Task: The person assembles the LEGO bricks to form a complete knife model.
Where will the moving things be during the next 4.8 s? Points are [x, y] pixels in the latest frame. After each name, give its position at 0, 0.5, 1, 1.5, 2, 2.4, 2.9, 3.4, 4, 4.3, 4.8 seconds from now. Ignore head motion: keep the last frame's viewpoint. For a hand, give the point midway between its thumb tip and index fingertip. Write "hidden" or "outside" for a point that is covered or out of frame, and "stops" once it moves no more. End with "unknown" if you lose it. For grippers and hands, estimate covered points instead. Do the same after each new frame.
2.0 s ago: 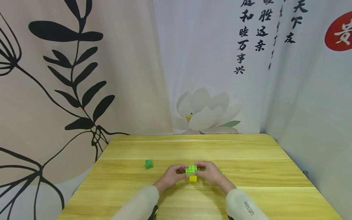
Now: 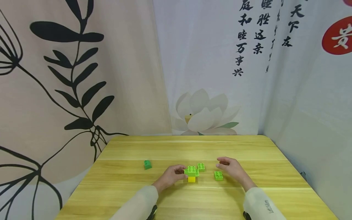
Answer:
lime green square brick: [218, 175] [218, 175] [218, 175] [218, 176] [218, 175] [218, 174] [218, 173] [217, 171] [214, 170] [213, 167] [206, 164]
right hand: [214, 162] [220, 167] [217, 173] [217, 175] [217, 176] [217, 174] [217, 173] [216, 171] [213, 170] [211, 167] [205, 164]

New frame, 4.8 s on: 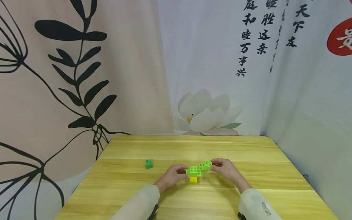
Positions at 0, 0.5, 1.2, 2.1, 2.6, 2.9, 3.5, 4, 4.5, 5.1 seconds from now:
lime green square brick: [208, 164] [205, 164] [198, 165] [193, 166] stops
right hand: [207, 164] [204, 164] [196, 164] [191, 166] stops

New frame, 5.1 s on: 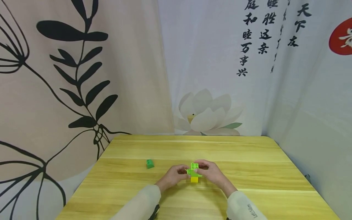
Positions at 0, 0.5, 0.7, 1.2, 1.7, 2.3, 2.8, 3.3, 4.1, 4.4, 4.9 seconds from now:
right hand: [191, 166] [192, 166] [192, 166] [192, 166] [193, 166] [192, 166] [193, 166] [193, 165] [209, 158] [208, 162] [206, 164]

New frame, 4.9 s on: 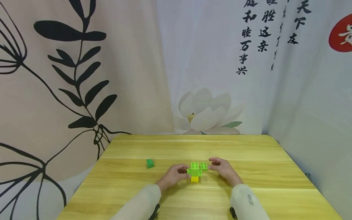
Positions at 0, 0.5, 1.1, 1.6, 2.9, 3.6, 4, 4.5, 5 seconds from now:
lime green square brick: [204, 167] [204, 166] [204, 166] [204, 166] [207, 166] [205, 163] [206, 157] [201, 157] [197, 159]
right hand: [206, 163] [202, 165] [202, 165] [202, 165] [205, 165] [204, 162] [204, 158] [199, 158] [195, 159]

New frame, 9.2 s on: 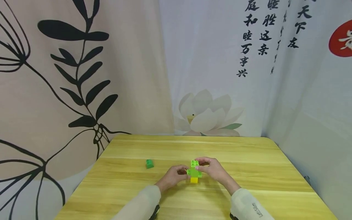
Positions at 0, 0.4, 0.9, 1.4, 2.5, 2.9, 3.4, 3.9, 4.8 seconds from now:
left hand: [187, 173] [187, 173] [187, 173] [187, 173] [187, 173] [187, 173] [187, 173] [181, 168] [154, 149]

